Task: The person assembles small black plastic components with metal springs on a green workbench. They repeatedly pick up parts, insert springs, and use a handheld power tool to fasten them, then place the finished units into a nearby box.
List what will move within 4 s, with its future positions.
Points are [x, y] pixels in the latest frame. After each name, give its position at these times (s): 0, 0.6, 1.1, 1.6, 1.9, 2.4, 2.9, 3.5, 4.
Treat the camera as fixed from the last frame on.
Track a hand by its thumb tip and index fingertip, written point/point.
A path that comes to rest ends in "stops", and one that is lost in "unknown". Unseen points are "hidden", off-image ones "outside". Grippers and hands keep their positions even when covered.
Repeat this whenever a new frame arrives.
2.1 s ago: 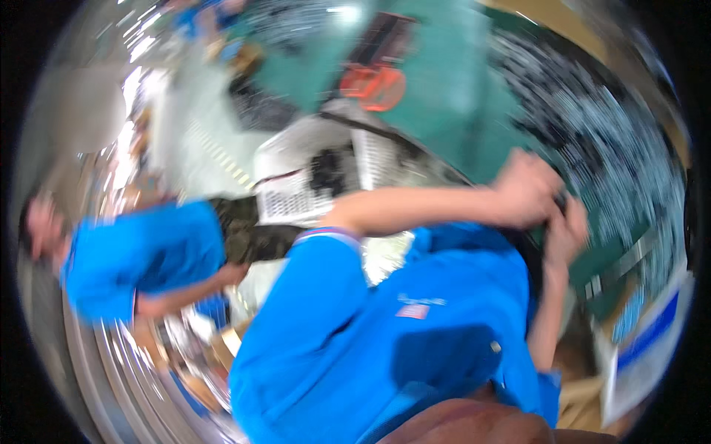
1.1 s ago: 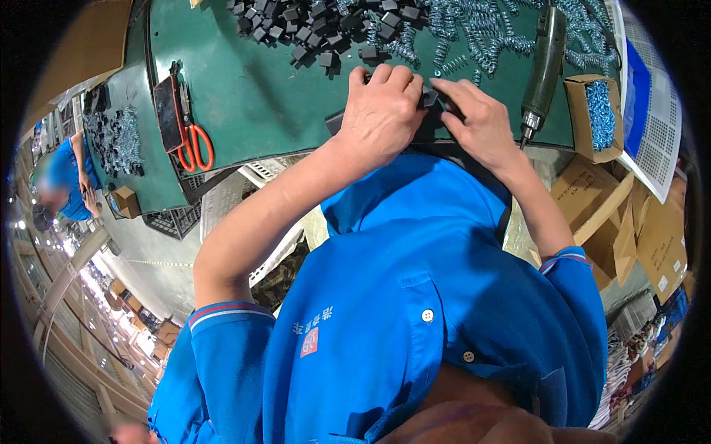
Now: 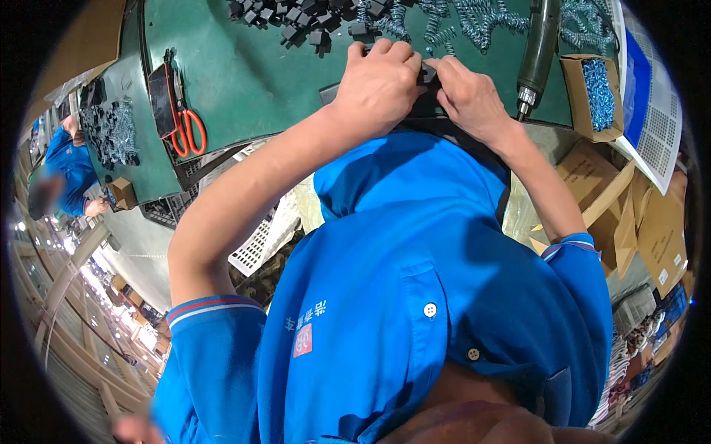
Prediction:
black plastic housing with tube: [402, 91] [415, 87] [407, 90] [390, 103] [384, 106] [388, 91] [373, 95] [381, 84] [379, 83]
dark green electric screwdriver: [538, 53] [538, 53] [538, 53] [538, 53] [538, 53] [538, 53] [539, 47] [587, 49] [547, 18]
left hand: [413, 89]/[412, 70] [421, 93]/[422, 62] [415, 94]/[415, 60] [398, 86]/[399, 63] [394, 88]/[397, 71] [400, 95]/[401, 64] [407, 94]/[408, 61] [415, 86]/[415, 62] [419, 84]/[416, 63]
right hand: [438, 87]/[431, 67] [441, 84]/[431, 64] [432, 87]/[425, 67] [423, 92]/[420, 67] [416, 93]/[414, 65] [422, 86]/[414, 54] [499, 73]/[529, 44] [575, 64]/[548, 26] [501, 5]/outside

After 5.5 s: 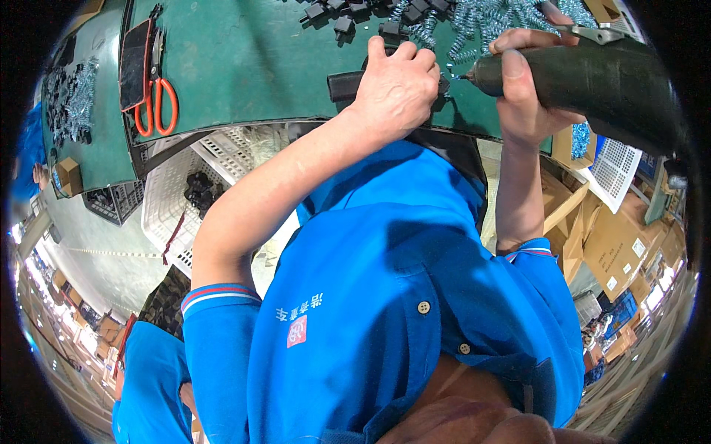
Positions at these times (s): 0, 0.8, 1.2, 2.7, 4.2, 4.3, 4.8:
black plastic housing with tube: [387, 84] [389, 85] [390, 86] [213, 143] hidden hidden hidden
dark green electric screwdriver: [578, 83] [576, 89] [572, 87] [549, 78] [541, 88] stops
small blue screw: hidden hidden hidden hidden [585, 146] [571, 149] [494, 165]
left hand: [424, 94]/[425, 74] [426, 93]/[428, 72] [425, 91]/[428, 72] [216, 151]/[206, 126] [445, 77]/[451, 72] [466, 111]/[478, 109] [485, 141]/[510, 138]
right hand: [539, 46]/[575, 24] [524, 63]/[590, 13] [497, 64]/[554, 14] [535, 84]/[562, 65] [573, 141]/[572, 140] [536, 155]/[527, 148] [492, 163]/[490, 163]

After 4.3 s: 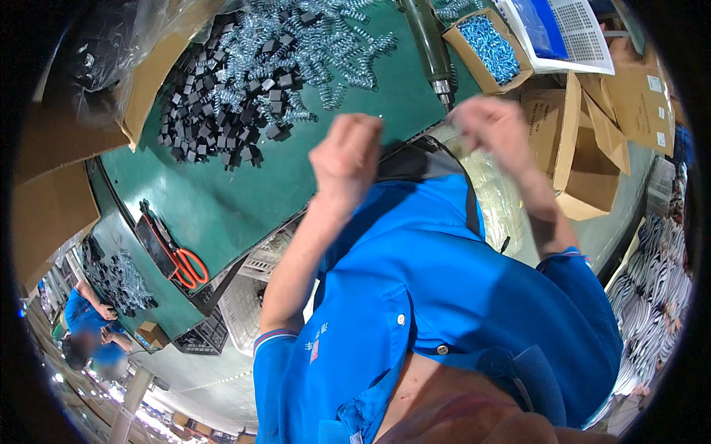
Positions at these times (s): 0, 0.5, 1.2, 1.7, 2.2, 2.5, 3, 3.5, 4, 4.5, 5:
clear plastic bag: [111, 50] [111, 50] [111, 50] [111, 50] [111, 50] [112, 7] [100, 4] outside [112, 6] [117, 4] [100, 11]
bunch of black plastic housings: hidden hidden hidden hidden [114, 2] [114, 2] [114, 2] [107, 25] [98, 34] [103, 34] [115, 34]
small blue screw: [497, 68] [456, 144] [447, 130] [449, 144] hidden hidden hidden hidden hidden hidden hidden
left hand: [373, 134]/[376, 127] [415, 138]/[430, 118] [434, 84]/[439, 73] [444, 102]/[446, 82] [214, 26]/[203, 9] [147, 23]/[128, 11] [128, 28]/[119, 31] [78, 68]/[76, 72] [77, 66]/[76, 69] [79, 66]/[78, 68] [87, 62]/[88, 62]
right hand: [462, 111]/[453, 111] [447, 144]/[447, 144] [437, 139]/[444, 141] [450, 147]/[462, 150] [457, 147]/[468, 136] [336, 17]/outside outside outside outside unknown

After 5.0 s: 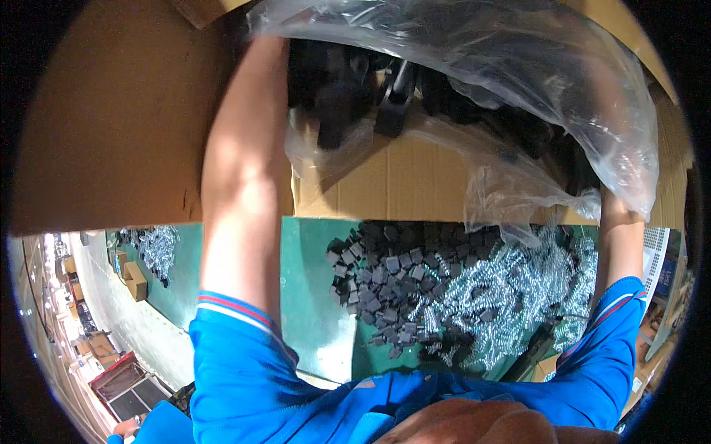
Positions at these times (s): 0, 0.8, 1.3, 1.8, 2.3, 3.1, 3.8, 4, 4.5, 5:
clear plastic bag: [500, 72] [577, 66] [582, 135] hidden hidden hidden hidden hidden hidden hidden
bunch of black plastic housings: [433, 94] [436, 165] [426, 201] [335, 323] stops
small metal spring: hidden hidden hidden hidden hidden [469, 345] [457, 381] [457, 379] [457, 381] hidden
small black plastic cap: hidden hidden hidden hidden hidden hidden hidden hidden [427, 355] [451, 384]
left hand: outside outside outside [341, 117]/[340, 114] [448, 271]/[478, 261] [420, 386]/[433, 357] [446, 365]/[459, 355] [444, 367]/[453, 359] [427, 358]/[430, 351] [448, 385]/[448, 382]

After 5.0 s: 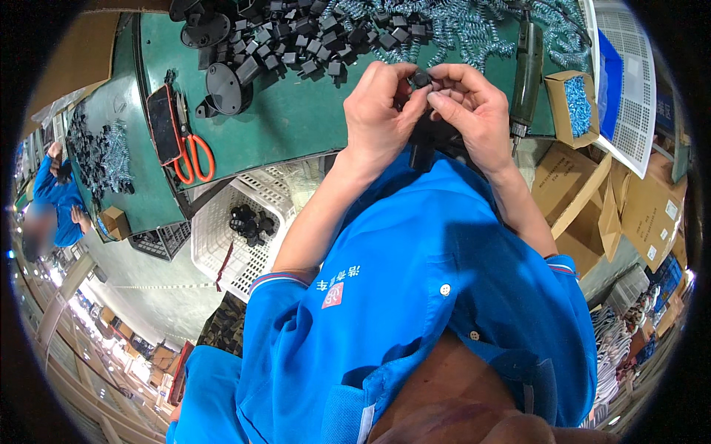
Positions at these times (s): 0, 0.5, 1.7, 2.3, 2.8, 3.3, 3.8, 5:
black plastic housing with tube: [429, 131] [429, 131] [436, 124] [449, 154] [443, 130] [445, 113] [420, 108] [419, 110]
small black plastic cap: [421, 79] [421, 73] [436, 84] hidden hidden hidden hidden hidden
left hand: [423, 89]/[414, 74] [420, 92]/[423, 57] [429, 105]/[407, 76] [422, 127]/[431, 111] [438, 119]/[437, 82] [434, 107]/[425, 89] [430, 105]/[428, 82] [435, 104]/[430, 80]
right hand: [429, 97]/[428, 73] [427, 76]/[419, 63] [439, 92]/[443, 74] [446, 124]/[447, 102] [453, 119]/[452, 99] [447, 106]/[443, 92] [493, 158]/[487, 164] [491, 165]/[494, 175]

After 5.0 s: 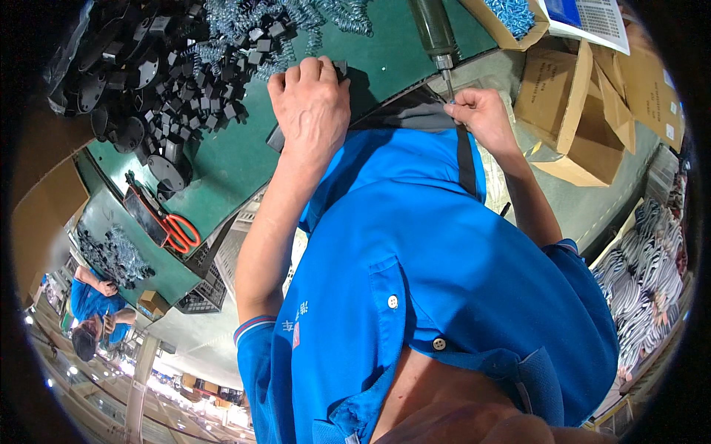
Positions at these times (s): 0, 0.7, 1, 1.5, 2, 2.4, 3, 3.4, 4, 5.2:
dark green electric screwdriver: [433, 24] [433, 24] outside outside outside outside outside outside outside outside
black plastic housing with tube: [168, 172] [168, 172] [168, 172] [168, 172] [168, 172] [168, 172] [168, 172] [168, 172] [168, 172] [164, 190]
small blue screw: [453, 103] [453, 106] [451, 95] [414, 81] [319, 81] [319, 80] [319, 79] hidden hidden hidden
left hand: [343, 82]/[325, 63] [345, 85]/[328, 66] [349, 84]/[333, 61] [354, 81]/[342, 62] [355, 77]/[342, 62] [355, 76]/[343, 60] [356, 77]/[344, 63] [351, 79]/[343, 67] [343, 84]/[327, 59] [180, 193]/[158, 186]
right hand: [444, 108]/[455, 116] [454, 97]/[463, 85] [404, 16]/outside outside outside outside [350, 41]/outside [327, 79]/[298, 36] outside [351, 73]/[350, 69]

